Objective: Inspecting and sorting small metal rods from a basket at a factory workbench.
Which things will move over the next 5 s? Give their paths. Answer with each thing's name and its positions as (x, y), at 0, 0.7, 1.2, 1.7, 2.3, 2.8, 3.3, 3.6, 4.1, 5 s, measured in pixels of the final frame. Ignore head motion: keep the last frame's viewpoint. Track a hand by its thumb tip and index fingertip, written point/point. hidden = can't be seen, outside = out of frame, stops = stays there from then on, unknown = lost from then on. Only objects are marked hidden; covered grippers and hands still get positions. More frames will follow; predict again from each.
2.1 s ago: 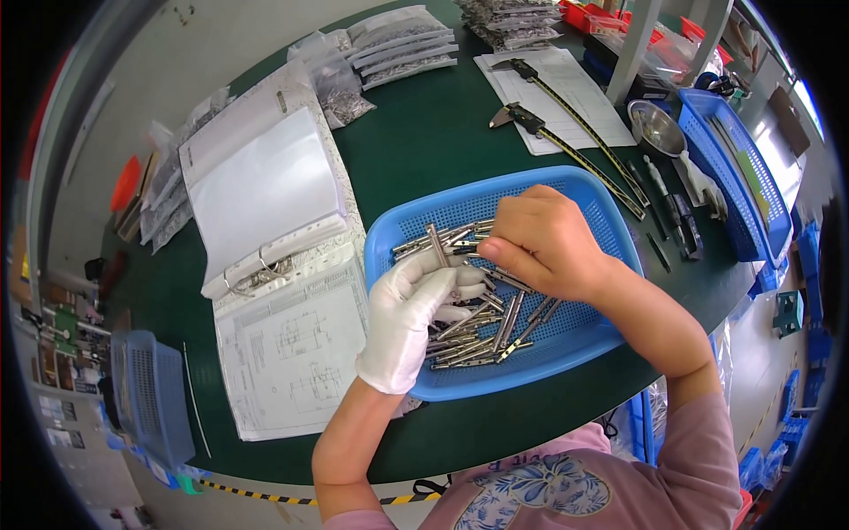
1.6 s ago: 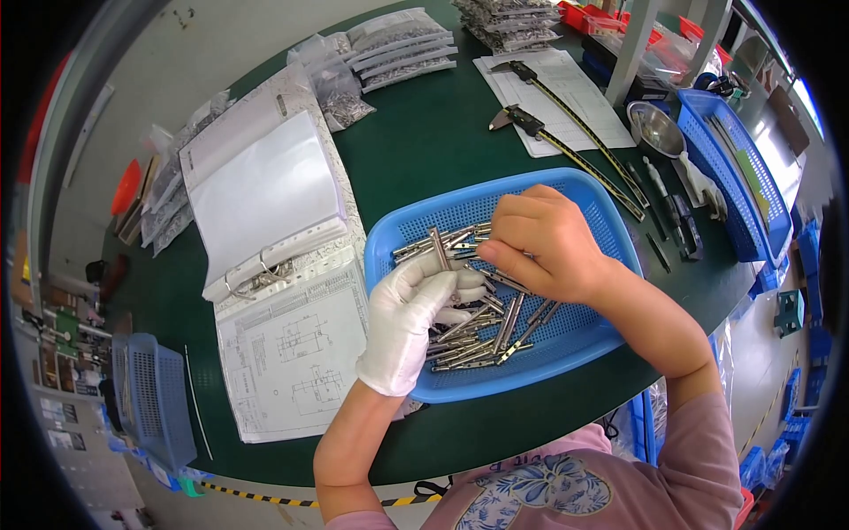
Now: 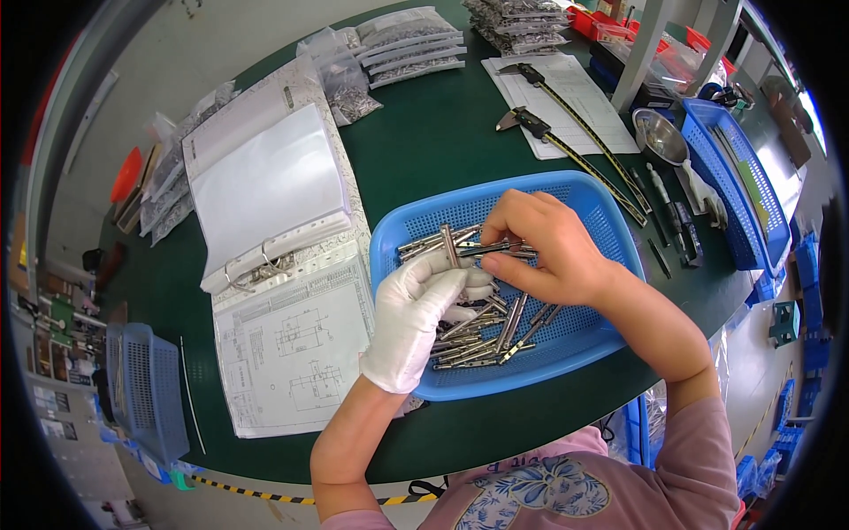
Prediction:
silver metal rod: (454, 260) (453, 260) (450, 269) (438, 262) (435, 262) (443, 264) stops
left hand: (457, 270)/(471, 260) (458, 271)/(471, 259) (456, 276)/(458, 254) (448, 274)/(452, 257) (442, 274)/(446, 255) (448, 273)/(454, 254) stops
right hand: (495, 247)/(504, 246) (491, 263)/(500, 255) (475, 241)/(495, 284) (467, 265)/(481, 258) (469, 260)/(482, 250) (476, 268)/(479, 250) (473, 259)/(482, 252) (473, 263)/(484, 257) (477, 265)/(485, 258) (466, 267)/(474, 259)

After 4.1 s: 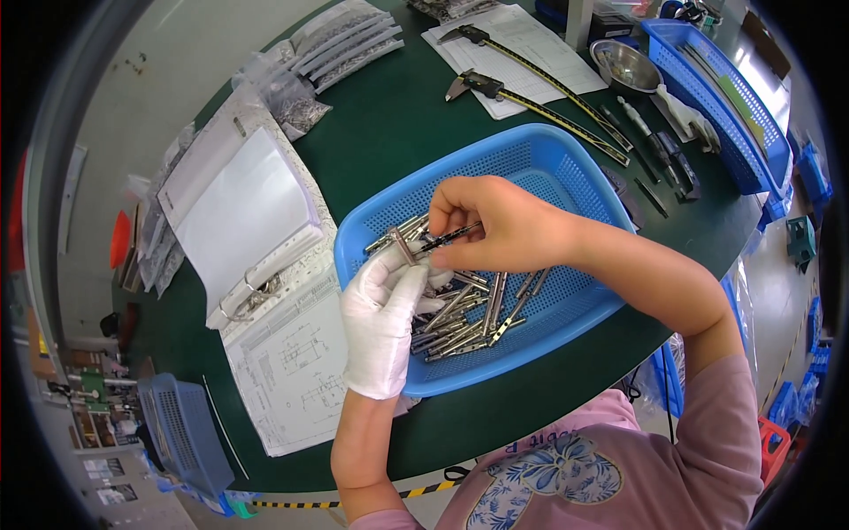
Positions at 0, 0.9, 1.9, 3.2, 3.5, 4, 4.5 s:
thin black thread gauge: (450, 237) (448, 242) (442, 206) (450, 247) (447, 255) hidden hidden
left hand: (419, 267)/(421, 245) (420, 268)/(422, 247) (450, 313)/(442, 300) (377, 260)/(404, 246) (390, 263)/(403, 254) (401, 267)/(399, 263) (391, 259)/(403, 263)
right hand: (439, 253)/(447, 243) (426, 258)/(437, 247) (431, 221)/(438, 200) (454, 257)/(445, 250) (457, 264)/(446, 256) (447, 270)/(463, 256) (448, 271)/(454, 249)

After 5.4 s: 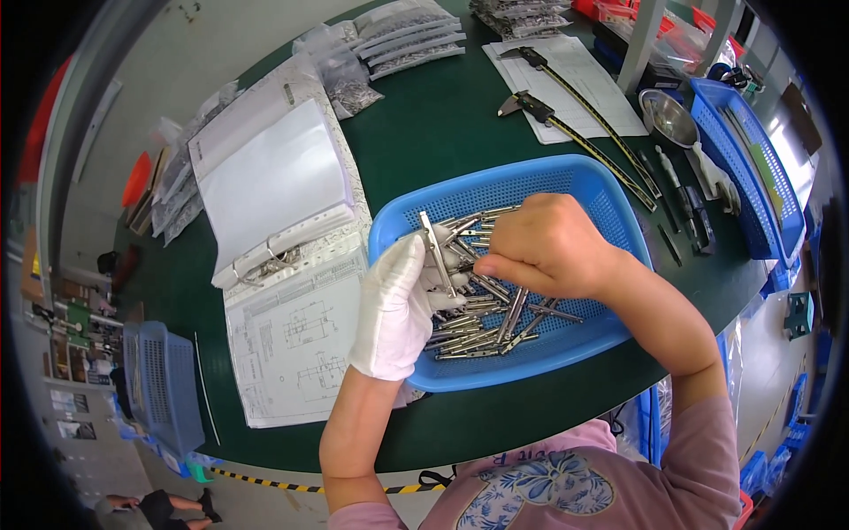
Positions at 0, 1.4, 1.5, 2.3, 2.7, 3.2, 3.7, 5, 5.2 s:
thin black thread gauge: (471, 270) (486, 260) (472, 268) (489, 265) (482, 273) (515, 252) (520, 250) (535, 239) (529, 243)
silver metal rod: (438, 253) (437, 255) (440, 256) (445, 260) (459, 259) (468, 251) (476, 248) (489, 236) (489, 227)
left hand: (416, 243)/(444, 239) (424, 242)/(445, 239) (425, 243)/(445, 240) (434, 246)/(452, 246) (444, 244)/(458, 245) (461, 236)/(478, 251) (473, 233)/(481, 237) (482, 226)/(488, 233) (483, 218)/(487, 224)
right hand: (482, 269)/(525, 259) (489, 267)/(504, 251) (493, 267)/(508, 250) (484, 278)/(513, 261) (494, 271)/(503, 258) (503, 271)/(502, 247) (511, 263)/(512, 257) (516, 246)/(530, 244) (524, 245)/(525, 237)

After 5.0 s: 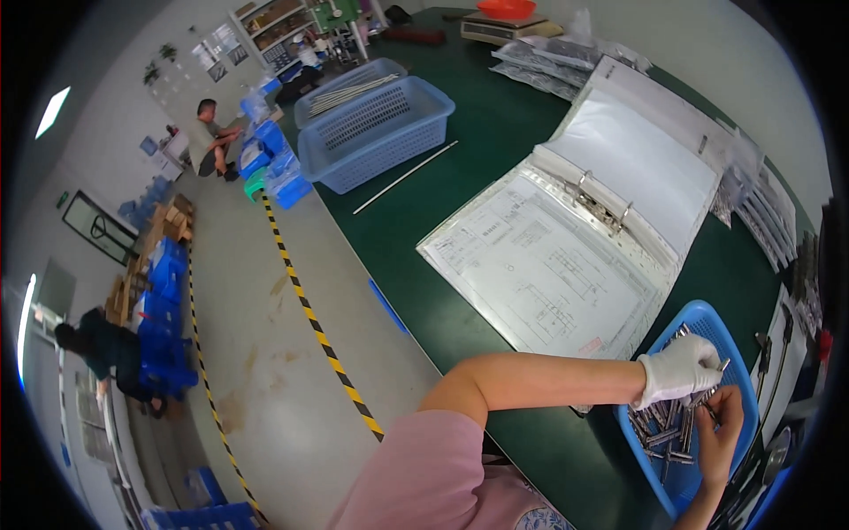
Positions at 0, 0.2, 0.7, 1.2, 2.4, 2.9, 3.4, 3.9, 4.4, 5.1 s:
thin black thread gauge: (712, 415) (710, 413) (705, 408) (699, 402) hidden (715, 392) (704, 386) hidden hidden (706, 393)
silver metal rod: (710, 384) (712, 380) (702, 388) (694, 371) (690, 376) (693, 370) (695, 369) (688, 372) stops
left hand: (716, 376)/(710, 382) (717, 373)/(712, 377) (714, 380)/(707, 386) (702, 361)/(701, 365) (697, 362)/(699, 363) (701, 358)/(700, 363) (703, 354)/(703, 363) (697, 359)/(694, 366) stops
right hand: (703, 405)/(707, 414) (700, 409)/(707, 407) (695, 418)/(704, 413) (689, 405)/(698, 397) (690, 396)/(698, 398) (718, 390)/(714, 398) (707, 398)/(709, 405) (698, 400)/(704, 409) (699, 400)/(706, 399) (702, 395)/(704, 398)

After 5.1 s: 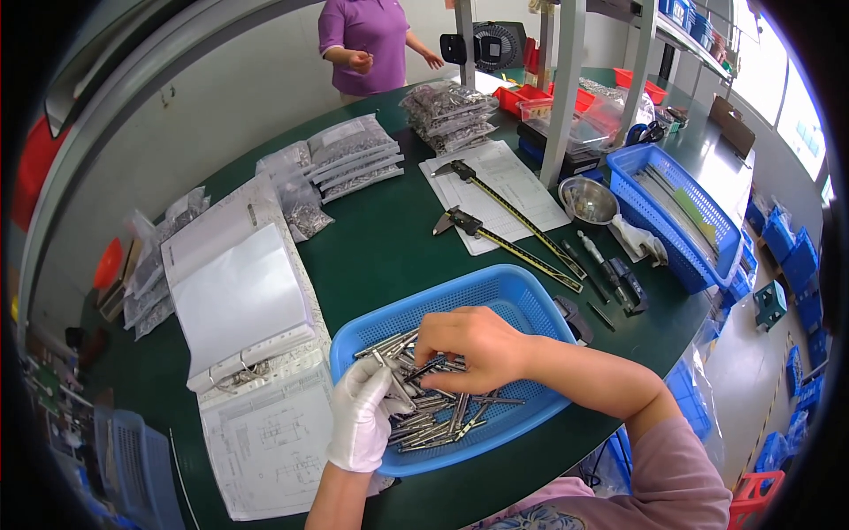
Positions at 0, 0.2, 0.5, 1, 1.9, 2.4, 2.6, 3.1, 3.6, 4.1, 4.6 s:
thin black thread gauge: (427, 367) (425, 370) (421, 375) (430, 364) (436, 374) (439, 380) (437, 381) (433, 383) (428, 385) hidden hidden
silver metal rod: (394, 379) (399, 381) (394, 383) (404, 369) (407, 378) (411, 385) (409, 385) (407, 382) (404, 391) (402, 381) (393, 383)
left hand: (384, 370)/(395, 368) (388, 372)/(399, 369) (385, 367)/(396, 365) (395, 358)/(404, 363) (401, 368)/(405, 366) (406, 376)/(408, 372) (402, 374)/(406, 371) (399, 371)/(404, 367) (396, 377)/(401, 377) (391, 368)/(400, 364) (380, 368)/(391, 362)
right hand: (423, 377)/(435, 367) (428, 378)/(440, 367) (428, 381)/(436, 367) (444, 363)/(440, 353) (427, 383)/(434, 369) (432, 393)/(430, 377) (432, 396)/(432, 382) (424, 387)/(431, 376) (418, 402)/(423, 389) (423, 383)/(427, 371) (411, 382)/(420, 374)

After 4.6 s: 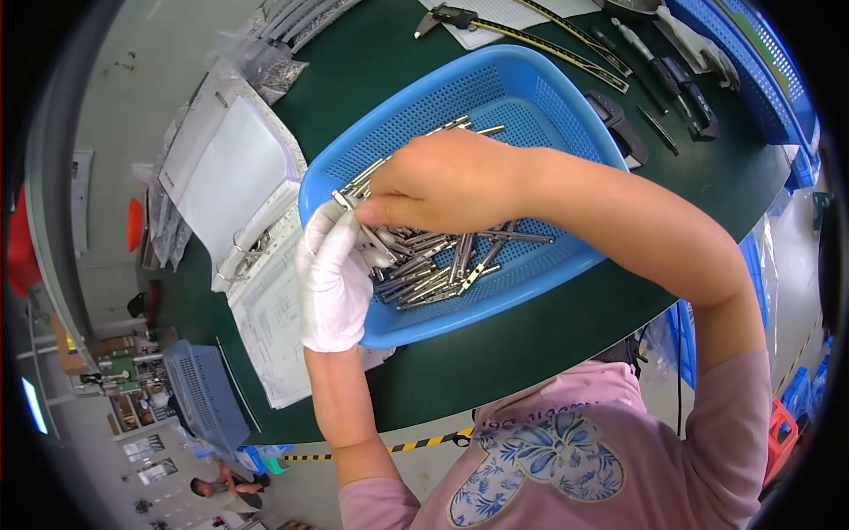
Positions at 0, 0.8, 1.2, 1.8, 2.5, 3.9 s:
thin black thread gauge: hidden (390, 162) (405, 165) (405, 115) (379, 169) (392, 191)
silver metal rod: hidden hidden hidden hidden (366, 193) (382, 202)
left hand: (344, 211)/(360, 200) (409, 216)/(408, 213) (425, 215)/(435, 200) (431, 178)/(428, 174) (332, 188)/(355, 162) (383, 210)/(391, 177)
right hand: (387, 222)/(403, 209) (385, 175)/(386, 162) (395, 173)/(401, 161) (410, 125)/(414, 108) (389, 173)/(374, 171) (399, 176)/(396, 166)

